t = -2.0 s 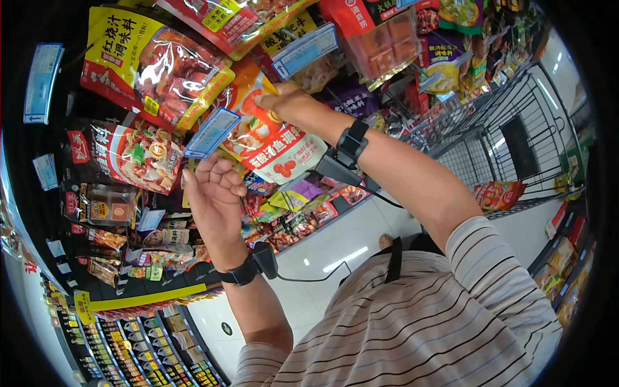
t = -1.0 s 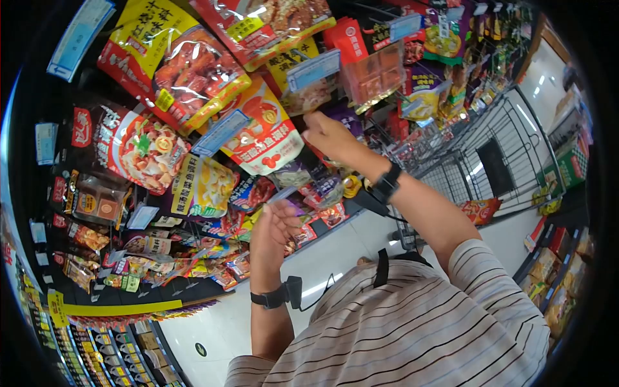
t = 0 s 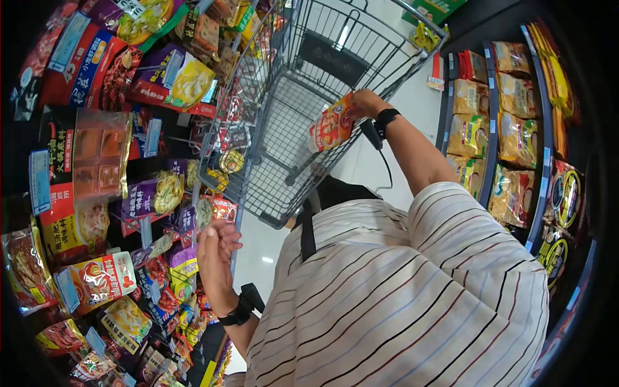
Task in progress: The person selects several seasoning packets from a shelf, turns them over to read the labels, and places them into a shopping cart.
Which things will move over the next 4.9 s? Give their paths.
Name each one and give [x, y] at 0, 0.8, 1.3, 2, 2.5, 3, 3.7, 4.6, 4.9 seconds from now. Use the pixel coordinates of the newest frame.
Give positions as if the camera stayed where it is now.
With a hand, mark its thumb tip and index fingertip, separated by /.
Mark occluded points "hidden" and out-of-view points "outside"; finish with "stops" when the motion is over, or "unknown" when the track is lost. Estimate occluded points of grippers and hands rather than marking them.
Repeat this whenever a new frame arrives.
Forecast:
orange tomato soup seasoning pouch: [333, 124] [327, 126] [272, 135] [185, 343] [157, 338] [147, 300] [132, 318] [124, 321] [121, 321]
blue price tag holder: [68, 289] [68, 289] [68, 289] [68, 289] [68, 289] [96, 340] [90, 356] stops
left hand: [208, 229]/[221, 222] [212, 225]/[225, 217] [204, 245]/[210, 232] [172, 346]/[164, 326] [142, 366]/[137, 348] [108, 364]/[102, 346] [106, 383]/[91, 357] stops
right hand: [349, 113]/[352, 107] [337, 121]/[337, 119] [283, 129]/[285, 123] [159, 345]/[155, 337] [168, 326]/[169, 311] [151, 295]/[157, 286] [136, 309]/[142, 301] [125, 312]/[134, 309] [123, 311]/[134, 310]

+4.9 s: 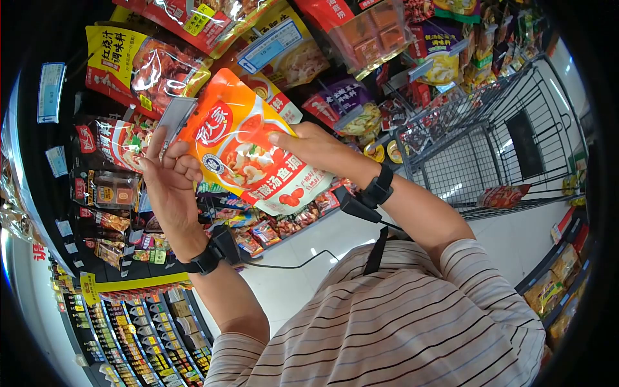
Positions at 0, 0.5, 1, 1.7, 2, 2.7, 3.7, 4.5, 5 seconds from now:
orange tomato soup seasoning pouch: [251, 145] [248, 129] [246, 110] stops
orange tomato soup seasoning pouch: [504, 196] [504, 196] [504, 196] [504, 196] [504, 196] [502, 189] [472, 121] [383, 137] [376, 132]
blue price tag holder: [175, 119] [175, 121] [174, 119] [192, 125] stops
left hand: [140, 163]/[164, 130] [140, 163]/[167, 130] [145, 161]/[169, 129] [283, 170]/[305, 164] [373, 177]/[382, 179] [410, 182]/[414, 185] [443, 142]/[437, 132] [329, 141]/[343, 129] [314, 159]/[325, 146]
right hand: [273, 138]/[275, 153] [261, 118]/[266, 130] [254, 98]/[270, 104] [445, 142]/[438, 144] [511, 172]/[509, 176] [511, 193]/[510, 193] [507, 97]/[493, 99] [430, 143]/[407, 141] [424, 142]/[403, 141]

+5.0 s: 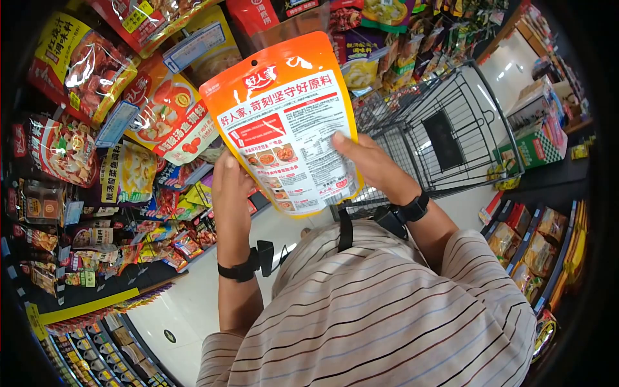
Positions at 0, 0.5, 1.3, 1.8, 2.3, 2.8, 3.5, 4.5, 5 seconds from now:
orange tomato soup seasoning pouch: [288, 129] [277, 128] [217, 174] [209, 191] [200, 177] [202, 163] [208, 164] [198, 165] [197, 149]
left hand: [229, 157]/[239, 145] [286, 190]/[251, 149] [193, 200]/[210, 185] [167, 209]/[187, 193] [98, 180]/[113, 158] [94, 167]/[109, 145] [102, 153]/[116, 137] [88, 160]/[109, 135] [88, 160]/[107, 134]
right hand: [334, 136]/[315, 137] [315, 161]/[303, 150] [249, 205]/[228, 163] [204, 144]/[198, 138] [201, 129]/[200, 129] [204, 120]/[202, 120] [208, 119]/[208, 121] [195, 125]/[192, 130] [185, 117]/[191, 127]

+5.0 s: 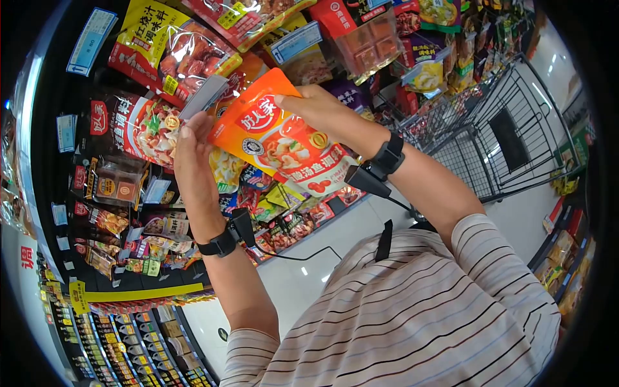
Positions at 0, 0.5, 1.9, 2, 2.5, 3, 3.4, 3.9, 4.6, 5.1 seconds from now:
orange tomato soup seasoning pouch: [285, 135] [269, 133] [263, 122] [265, 123] [265, 129] stops
gray wire shopping cart: [484, 143] [484, 143] [484, 143] [484, 143] [484, 143] [478, 153] [476, 155] [470, 180] [426, 213] [391, 237]
blue price tag holder: [205, 98] [205, 98] [222, 108] stops
left hand: [183, 129]/[201, 114] [189, 128]/[202, 117] [239, 175]/[240, 164] [243, 181]/[246, 170] [268, 196]/[269, 185] [282, 185]/[281, 172] [287, 220]/[286, 206] [291, 282]/[291, 269] [228, 285]/[233, 275] [202, 281]/[208, 272]
right hand: [276, 102]/[280, 114] [259, 97]/[266, 109] [249, 70]/[253, 75] [252, 71]/[260, 75] [324, 102]/[320, 101] [427, 209]/[434, 207] [423, 224]/[426, 221] [418, 249]/[421, 244] [376, 283]/[382, 278] [340, 299]/[352, 293]

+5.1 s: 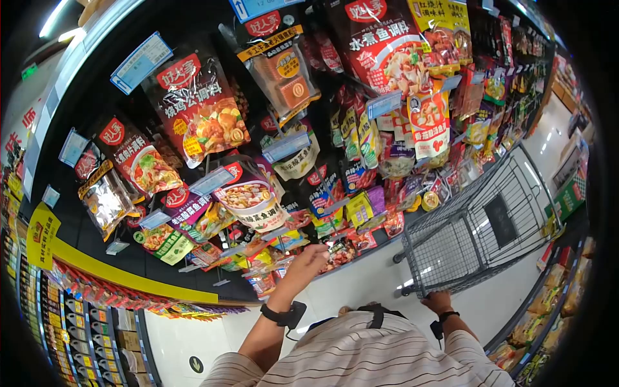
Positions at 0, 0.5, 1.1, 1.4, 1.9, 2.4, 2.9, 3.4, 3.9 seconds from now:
gray wire shopping cart: [474, 230] [465, 239] [457, 238] stops
left hand: [327, 256]/[327, 250] [328, 255]/[327, 249] [270, 231]/[277, 224] [230, 218]/[237, 211] [224, 227]/[232, 222] [234, 240]/[243, 237] [237, 245]/[245, 242] [249, 247]/[256, 246] [253, 251]/[260, 250]
right hand: [421, 303]/[428, 298] [401, 313]/[406, 310] [393, 273]/[391, 272] [333, 229]/[330, 228] [311, 118]/[312, 109] [276, 63]/[287, 55] [280, 54]/[286, 54] [287, 58]/[291, 56] [282, 60]/[285, 57]

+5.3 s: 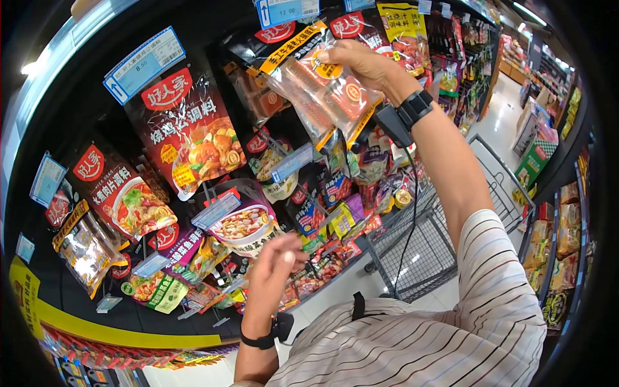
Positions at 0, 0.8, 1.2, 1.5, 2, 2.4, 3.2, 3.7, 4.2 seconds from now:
black and clear hot pot base packets: [314, 82] [388, 96] [443, 194] [454, 222] [415, 245] [409, 251] [398, 265] stops
left hand: [288, 252]/[292, 236] [384, 170]/[355, 141] [414, 230]/[407, 211] [387, 242]/[384, 235] [374, 255]/[367, 254] [372, 254]/[361, 260] [369, 258]/[361, 264] [342, 260]/[342, 258] [299, 271]/[304, 264]
right hand: [321, 55]/[313, 59] [401, 91]/[374, 82] [457, 186]/[443, 182] [457, 219]/[453, 220] [411, 245]/[419, 246] [408, 256]/[416, 252] [393, 275]/[400, 270] [419, 190]/[411, 193] [272, 82]/[288, 66]

